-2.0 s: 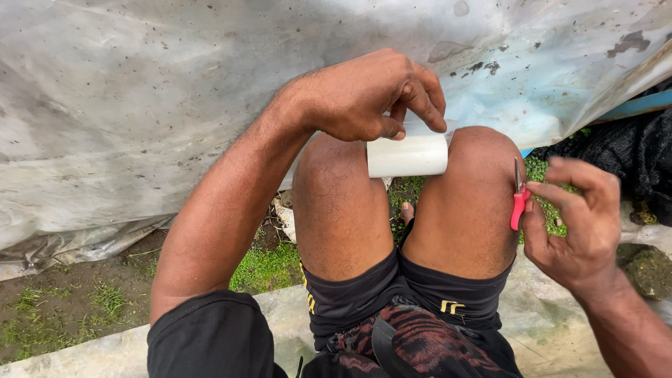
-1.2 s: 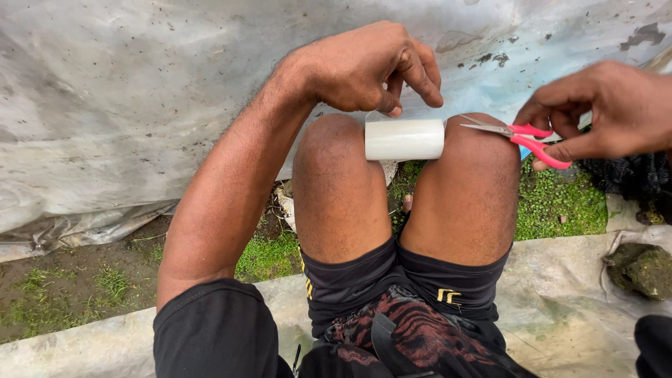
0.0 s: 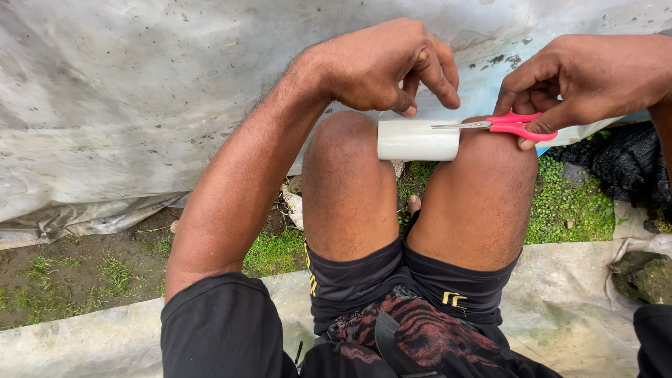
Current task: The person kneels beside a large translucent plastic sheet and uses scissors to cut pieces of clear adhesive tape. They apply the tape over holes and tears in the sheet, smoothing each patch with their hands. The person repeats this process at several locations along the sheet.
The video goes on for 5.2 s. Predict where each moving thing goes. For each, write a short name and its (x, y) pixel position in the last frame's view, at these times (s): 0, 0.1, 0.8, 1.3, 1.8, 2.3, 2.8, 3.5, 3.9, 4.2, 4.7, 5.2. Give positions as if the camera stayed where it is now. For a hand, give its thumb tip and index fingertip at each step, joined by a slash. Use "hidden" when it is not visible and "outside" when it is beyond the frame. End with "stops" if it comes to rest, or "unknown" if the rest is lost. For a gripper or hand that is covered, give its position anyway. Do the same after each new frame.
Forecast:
pink-handled scissors: (491, 125) (490, 126) (470, 124) (443, 124) (401, 120) (554, 183) (548, 187) (540, 193) stops
roll of clear tape: (418, 140) (418, 139) (417, 139) (417, 139) (417, 160) stops
cut piece of clear tape: hidden hidden hidden (436, 102) (468, 35) (531, 60) (528, 107) (519, 112) stops
left hand: (406, 118)/(458, 104) (404, 117)/(456, 104) (405, 116)/(457, 102) (406, 114)/(458, 102) (439, 44)/outside (504, 61)/outside (504, 111)/(565, 63) (496, 117)/(553, 77) (492, 120)/(548, 80) (492, 121)/(547, 83) (497, 121)/(550, 78) (495, 118)/(543, 72)
right hand: (519, 151)/(505, 132) (519, 149)/(503, 132) (503, 143)/(481, 124) (471, 137)/(462, 119) (440, 132)/(415, 111) (549, 184)/(562, 175) (539, 154)/(540, 154) (526, 117)/(531, 123) (524, 117)/(530, 123) (519, 117)/(530, 123) (517, 117)/(534, 118) (516, 114)/(542, 114)

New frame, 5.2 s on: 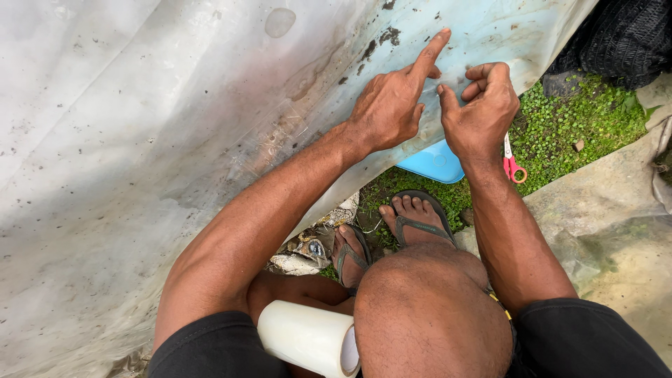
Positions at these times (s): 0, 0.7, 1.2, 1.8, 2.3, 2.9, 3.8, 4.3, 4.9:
cut piece of clear tape: (430, 97) (428, 98) (420, 102) (418, 98) (420, 92) (414, 95) (487, 100) stops
blue plastic tray: (435, 159) (435, 159) (435, 159) (435, 159) (435, 159) (435, 159) (435, 159) (455, 167) (470, 186)
left hand: (416, 106)/(440, 32) (411, 98)/(416, 31) (406, 96)/(403, 58) (394, 93)/(398, 60) (394, 89)/(392, 62) (383, 87)/(384, 60) (381, 110)/(375, 85) (408, 105)/(413, 78) (467, 159)/(473, 90)
right hand: (440, 87)/(471, 76) (442, 88)/(470, 77) (425, 96)/(465, 76) (417, 95)/(468, 68) (436, 71)/(477, 58) (415, 81)/(463, 70) (463, 90)/(495, 81) (466, 137)/(491, 115) (498, 170)/(490, 97)

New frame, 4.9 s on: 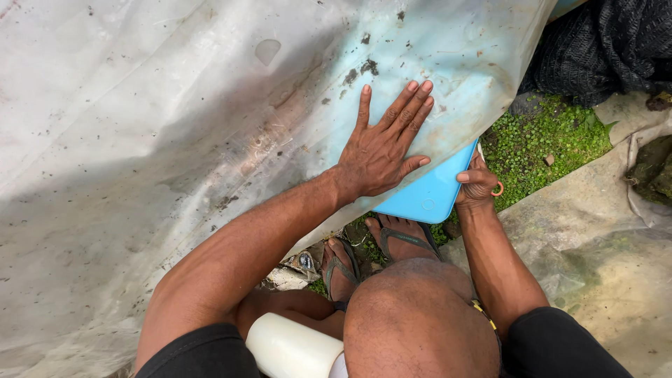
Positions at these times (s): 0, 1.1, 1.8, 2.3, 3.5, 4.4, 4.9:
blue plastic tray: (428, 184) (432, 190) (433, 190) (429, 191) (430, 194) (426, 198) (425, 201)
left hand: (428, 163)/(428, 101) (431, 103)/(424, 103) (420, 134)/(425, 86) (426, 105)/(415, 72) (378, 141)/(373, 95) (407, 144)/(388, 91) (409, 140)/(387, 76)
right hand: (458, 172)/(451, 112) (463, 178)/(447, 116) (463, 177)/(448, 117) (464, 175)/(444, 114) (471, 176)/(453, 115) (460, 179)/(439, 118) (464, 178)/(440, 118)

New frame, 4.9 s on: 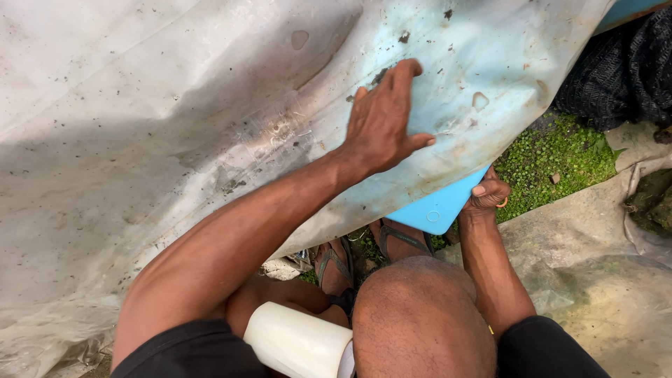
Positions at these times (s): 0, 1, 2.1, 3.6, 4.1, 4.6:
blue plastic tray: (438, 202) (433, 193) (428, 170) stops
left hand: (430, 139)/(419, 71) (398, 130)/(397, 71) (388, 102)/(381, 22) (332, 40)/outside (294, 43)/outside (290, 40)/outside
right hand: (479, 183)/(460, 122) (469, 182)/(455, 120) (476, 89)/(491, 46) outside outside outside

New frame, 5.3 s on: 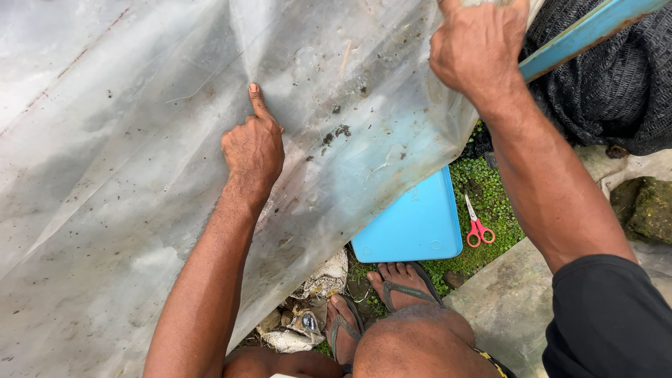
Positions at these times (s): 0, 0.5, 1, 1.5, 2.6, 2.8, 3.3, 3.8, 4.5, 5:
pink-handled scissors: (476, 225) (476, 225) (476, 225) (475, 220) (466, 209) (468, 214) (512, 247) (620, 278) outside outside
roll of clear tape: outside outside outside outside outside outside (247, 330) (243, 275) (462, 181) (506, 100)
blue plastic tray: (412, 218) (412, 218) (412, 218) (412, 218) (406, 217) (409, 216) (444, 215) (523, 214) outside outside
left hand: (278, 132)/(251, 89) (277, 133)/(251, 93) (292, 135)/(276, 139) (310, 149)/(287, 144) outside/(284, 338) outside/(265, 333) (240, 376)/(199, 286) (241, 315)/(203, 247) (448, 238)/(412, 140) (495, 173)/(434, 63)
right hand: (457, 30)/(447, 4) (426, 73)/(409, 17) (460, 129)/(472, 133) (466, 220)/(479, 209) (436, 208)/(444, 194) (430, 212)/(443, 191) (474, 230)/(475, 218) (574, 248)/(577, 241) outside outside

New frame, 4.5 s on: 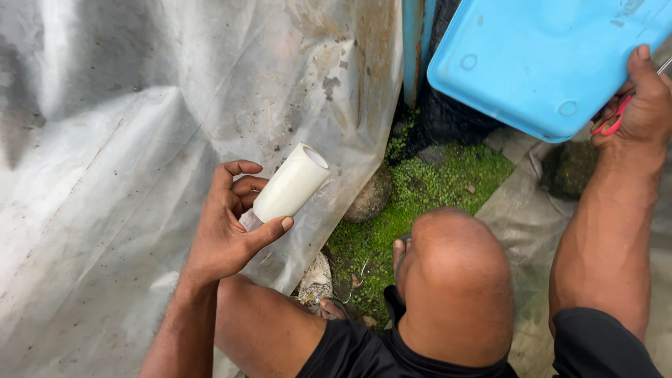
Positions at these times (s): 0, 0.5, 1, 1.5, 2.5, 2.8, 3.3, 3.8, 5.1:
pink-handled scissors: (626, 105) (600, 38) (482, 114) (466, 129) (450, 127) (459, 125) (455, 123) (439, 121) (446, 117)
roll of clear tape: (291, 185) (285, 136) (441, 109) (447, 129) (426, 145) (435, 148) (433, 145) (417, 146) (430, 145)
blue plastic tray: (546, 53) outside outside stops
large translucent plastic sheet: (152, 184) (152, 184) (152, 184) (152, 184) (227, 169) (232, 180) (235, 168) (221, 149) (228, 164)
left hand: (291, 221)/(259, 167) (291, 177)/(249, 124) (419, 144)/(407, 84) (388, 131)/(390, 88) (365, 147)/(336, 121) (352, 165)/(355, 160) (363, 174)/(359, 173) (337, 11)/(307, 22) (330, 25)/(320, 35)
right hand: (645, 51)/(618, 62) (560, 38)/(572, 32) (465, 142)/(459, 82) (459, 141)/(456, 111) (432, 154)/(427, 129) (447, 154)/(435, 131) (453, 150)/(435, 128) (438, 148)/(418, 129) (452, 142)/(428, 128)

